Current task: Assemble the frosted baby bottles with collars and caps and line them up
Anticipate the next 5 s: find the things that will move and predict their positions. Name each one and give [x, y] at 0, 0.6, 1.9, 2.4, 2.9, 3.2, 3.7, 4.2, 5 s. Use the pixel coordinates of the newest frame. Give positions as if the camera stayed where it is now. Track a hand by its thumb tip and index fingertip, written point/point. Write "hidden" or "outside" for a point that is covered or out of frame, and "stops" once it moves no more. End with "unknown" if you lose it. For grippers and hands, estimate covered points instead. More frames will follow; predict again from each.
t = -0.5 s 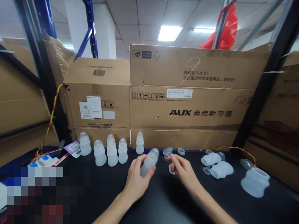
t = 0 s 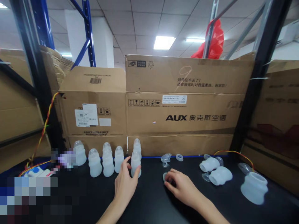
frosted baby bottle body: [210, 164] [210, 164] [210, 164] [210, 164] [210, 164] [210, 164] [210, 164] [210, 164] [159, 185]
translucent screw collar: [166, 178] [157, 184] [151, 185] [149, 181] [150, 181] [151, 179] [160, 190] [162, 192] [148, 174]
clear silicone nipple: [206, 177] [206, 177] [196, 173] [195, 174] [192, 174] [184, 167] [163, 185] [158, 191] [146, 172]
left hand: [136, 167]/[131, 160] [134, 169]/[124, 156] [151, 192]/[152, 189] [151, 186]/[152, 177] [154, 184]/[148, 189] [152, 176]/[151, 172] [163, 196]/[167, 185] [166, 205]/[165, 189] [153, 179]/[150, 168]
right hand: [168, 183]/[167, 185] [180, 166]/[176, 161] [202, 177]/[195, 172] [201, 178]/[193, 174] [199, 178]/[189, 174] [183, 166]/[181, 166] [162, 191]/[161, 185] [156, 191]/[160, 187] [158, 196]/[155, 175]

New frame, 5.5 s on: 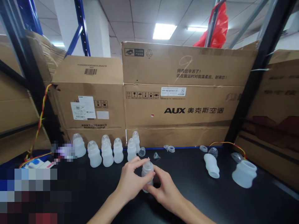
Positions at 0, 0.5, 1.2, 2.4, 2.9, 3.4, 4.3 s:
frosted baby bottle body: [148, 180] [145, 180] [150, 170] [144, 177] [144, 183] [143, 180] [144, 190]
translucent screw collar: [148, 168] [148, 167] [151, 161] [155, 172] [155, 176] [154, 173] [159, 183]
clear silicone nipple: [149, 164] [148, 164] [151, 158] [160, 171] [160, 175] [159, 171] [166, 180]
left hand: [152, 172]/[151, 161] [151, 173]/[150, 157] [153, 169]/[151, 159] [152, 180]/[152, 170] [153, 180]/[155, 180] [151, 176]/[153, 174] [154, 180]/[158, 185]
right hand: [147, 187]/[144, 169] [147, 186]/[144, 168] [154, 178]/[154, 156] [155, 183]/[155, 171] [154, 187]/[158, 177] [162, 178]/[157, 164] [157, 180]/[157, 174]

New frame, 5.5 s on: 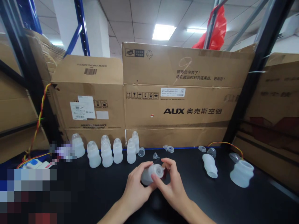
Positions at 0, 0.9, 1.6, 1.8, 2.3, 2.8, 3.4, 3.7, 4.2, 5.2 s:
frosted baby bottle body: [149, 175] [145, 168] [141, 163] [140, 164] [137, 159] [140, 153] stops
translucent screw collar: [158, 171] [146, 159] [142, 156] [141, 156] [137, 151] [139, 146] stops
clear silicone nipple: [161, 170] [146, 154] [142, 152] [141, 152] [137, 148] [139, 143] stops
clear dome cap: [141, 152] [141, 152] [146, 152] [147, 152] [149, 152] [152, 157] [150, 164] [150, 168] [145, 167] [143, 165]
left hand: [156, 181]/[155, 166] [148, 173]/[142, 164] [144, 168]/[142, 164] [143, 167]/[141, 166] [138, 166]/[136, 169] [141, 173]/[143, 165] [150, 183]/[152, 177] [146, 176]/[143, 174] [142, 174]/[143, 169] [151, 180]/[155, 172]
right hand: [155, 175]/[162, 163] [151, 181]/[150, 168] [152, 168]/[146, 159] [144, 162]/[140, 153] [153, 157]/[150, 152] [155, 167]/[151, 158] [155, 160]/[151, 168] [153, 161]/[152, 174] [177, 150]/[177, 150] [178, 148]/[175, 148]

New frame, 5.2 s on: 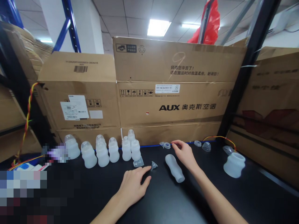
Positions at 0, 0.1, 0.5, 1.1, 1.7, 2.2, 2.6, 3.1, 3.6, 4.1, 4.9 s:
clear silicone nipple: [154, 166] [154, 166] [154, 166] [153, 172] [137, 165] [137, 165] [130, 167] hidden hidden hidden [153, 161]
translucent screw collar: [198, 144] [198, 144] [198, 144] [177, 143] [145, 164] [147, 163] [144, 167] [143, 175] [142, 175] [143, 173] [148, 169]
left hand: [148, 177]/[151, 169] [149, 176]/[152, 169] [150, 175]/[153, 170] [149, 175]/[150, 179] [146, 163]/[144, 163] [149, 168]/[146, 165] [148, 169]/[141, 166] [147, 171]/[147, 170] [145, 170]/[143, 172] [146, 171]/[145, 173] [148, 170]/[151, 166]
right hand: [174, 144]/[171, 144] [177, 143]/[176, 142] [197, 146]/[198, 141] [177, 143]/[177, 145] [149, 170]/[146, 160] [150, 166]/[149, 156] [148, 170]/[147, 157] [147, 180]/[145, 155] [145, 185]/[142, 162] [145, 183]/[143, 163] [149, 171]/[147, 158]

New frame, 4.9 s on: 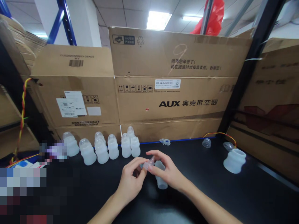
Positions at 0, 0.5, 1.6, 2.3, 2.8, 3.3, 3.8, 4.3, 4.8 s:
frosted baby bottle body: [161, 177] [160, 177] [140, 168] [138, 170] [135, 168] [142, 171] [146, 170] [116, 153] [124, 155]
clear silicone nipple: [151, 161] [160, 150] [158, 152] [159, 156] [155, 152] [143, 145] [131, 138] [119, 131] [129, 135]
translucent screw collar: [148, 166] [156, 150] [153, 156] [153, 158] [149, 156] [157, 164] [159, 162] [119, 140] [129, 143]
left hand: [148, 167]/[150, 163] [147, 180]/[157, 169] [142, 160]/[147, 164] [139, 157]/[146, 166] [137, 155]/[144, 164] [149, 166]/[150, 165] [151, 174]/[150, 163] [122, 152]/[122, 149] [130, 154]/[130, 153]
right hand: [148, 168]/[147, 155] [158, 148]/[158, 145] [156, 162]/[154, 142] [152, 164]/[151, 154] [155, 162]/[152, 147] [153, 154]/[161, 168] [154, 153]/[163, 166] [147, 179]/[140, 168] [143, 188]/[135, 168]

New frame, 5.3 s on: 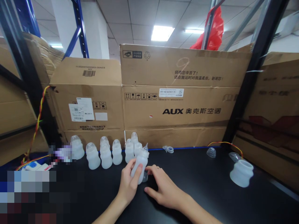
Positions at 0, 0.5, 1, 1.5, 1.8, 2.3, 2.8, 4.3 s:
frosted baby bottle body: [139, 169] [140, 169] [144, 173] [145, 182] [147, 182] [150, 181] [148, 175] [144, 147]
clear dome cap: [145, 177] [152, 171] [160, 161] [159, 164] [160, 163] [160, 169] [158, 168] [144, 137]
clear silicone nipple: [146, 147] [149, 149] [162, 160] [162, 164] [163, 163] [160, 166] [158, 168] [144, 136]
translucent screw collar: [144, 154] [146, 155] [156, 165] [157, 170] [158, 169] [158, 172] [154, 170] [144, 140]
left hand: [144, 164]/[143, 166] [144, 166]/[144, 166] [151, 176]/[151, 170] [146, 169]/[150, 182] [146, 168]/[153, 184] [152, 185]/[153, 168] [152, 180]/[152, 165] [141, 164]/[134, 152]
right hand: [148, 192]/[144, 174] [154, 177]/[152, 167] [162, 160]/[158, 158] [163, 168]/[157, 161] [163, 168]/[157, 162] [157, 159]/[164, 175] [150, 174]/[154, 168] [151, 152]/[151, 143]

